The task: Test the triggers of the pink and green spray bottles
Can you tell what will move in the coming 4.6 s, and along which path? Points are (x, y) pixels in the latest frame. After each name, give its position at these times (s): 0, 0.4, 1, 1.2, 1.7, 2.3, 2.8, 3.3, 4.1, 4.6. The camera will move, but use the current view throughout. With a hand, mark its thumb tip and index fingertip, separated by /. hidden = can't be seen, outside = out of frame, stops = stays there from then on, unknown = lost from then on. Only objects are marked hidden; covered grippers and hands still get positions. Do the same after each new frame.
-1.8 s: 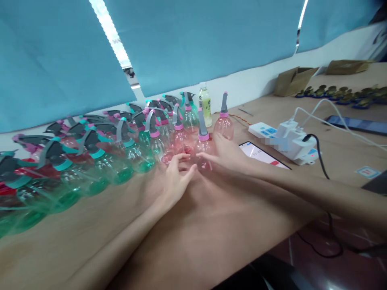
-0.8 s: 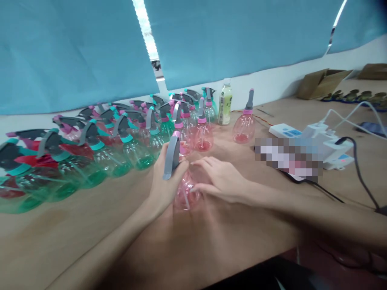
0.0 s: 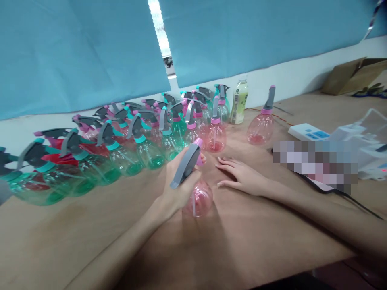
pink spray bottle with gray head: (194, 185) (194, 185) (199, 182) (200, 182) (200, 181) (200, 181) (200, 182) stops
left hand: (198, 173)/(199, 167) (198, 172)/(200, 168) (202, 168)/(202, 163) (202, 167)/(201, 162) (203, 166)/(205, 159) (203, 167)/(206, 160) (202, 168)/(202, 163) (203, 169)/(203, 166) (201, 169)/(202, 163) (201, 169)/(204, 158)

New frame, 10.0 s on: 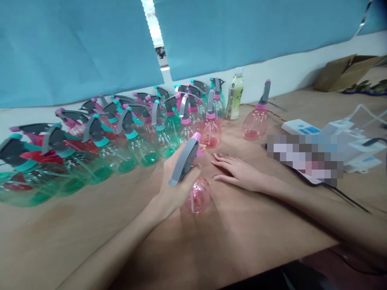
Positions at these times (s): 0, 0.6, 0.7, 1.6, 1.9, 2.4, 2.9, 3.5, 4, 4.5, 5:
pink spray bottle with gray head: hidden (193, 181) (194, 181) (194, 181) (194, 181) (195, 181) (195, 182) (195, 182) (195, 180) (196, 179) (231, 155)
right hand: (215, 180)/(211, 163) (215, 179)/(211, 163) (215, 179)/(211, 163) (215, 180)/(210, 163) (215, 180)/(210, 163) (215, 180)/(210, 162) (215, 180)/(210, 162) (215, 180)/(210, 162) (215, 179)/(211, 162) (218, 180)/(212, 163) (238, 175)/(232, 145)

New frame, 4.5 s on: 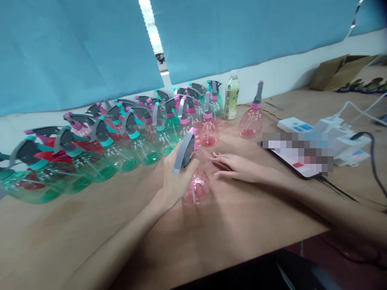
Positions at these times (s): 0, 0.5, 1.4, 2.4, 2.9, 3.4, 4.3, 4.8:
pink spray bottle with gray head: (193, 173) (227, 151) (230, 124) stops
pink spray bottle with gray head: (252, 118) (252, 118) (252, 118) (252, 114) (247, 115) (234, 130) (186, 181) (185, 183)
left hand: (195, 158)/(193, 158) (235, 132)/(227, 128) (222, 162)/(220, 156) (228, 157)/(226, 152) (236, 156)/(233, 151) (234, 155)/(232, 151) (190, 163)/(190, 145) (187, 167)/(195, 154)
right hand: (215, 176)/(210, 161) (232, 169)/(227, 142) (227, 131)/(231, 116) (247, 114)/(254, 115) (241, 123)/(251, 105) unknown

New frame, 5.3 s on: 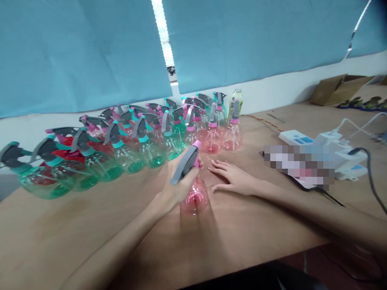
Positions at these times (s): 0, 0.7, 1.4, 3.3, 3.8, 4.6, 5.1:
left hand: (197, 169)/(200, 168) (198, 168)/(201, 150) (198, 174)/(202, 154) unknown
right hand: (213, 192)/(208, 170) (214, 183)/(208, 169) stops

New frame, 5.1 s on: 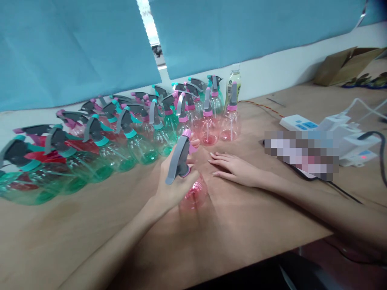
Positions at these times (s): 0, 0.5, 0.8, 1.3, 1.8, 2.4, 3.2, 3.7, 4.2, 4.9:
left hand: (193, 171)/(199, 151) (193, 171)/(193, 164) (193, 170)/(198, 162) (191, 170)/(195, 156) (193, 171)/(194, 151) (192, 170)/(195, 168) (192, 169)/(195, 170) (193, 170)/(197, 164) (194, 168)/(193, 152) (193, 169)/(197, 149)

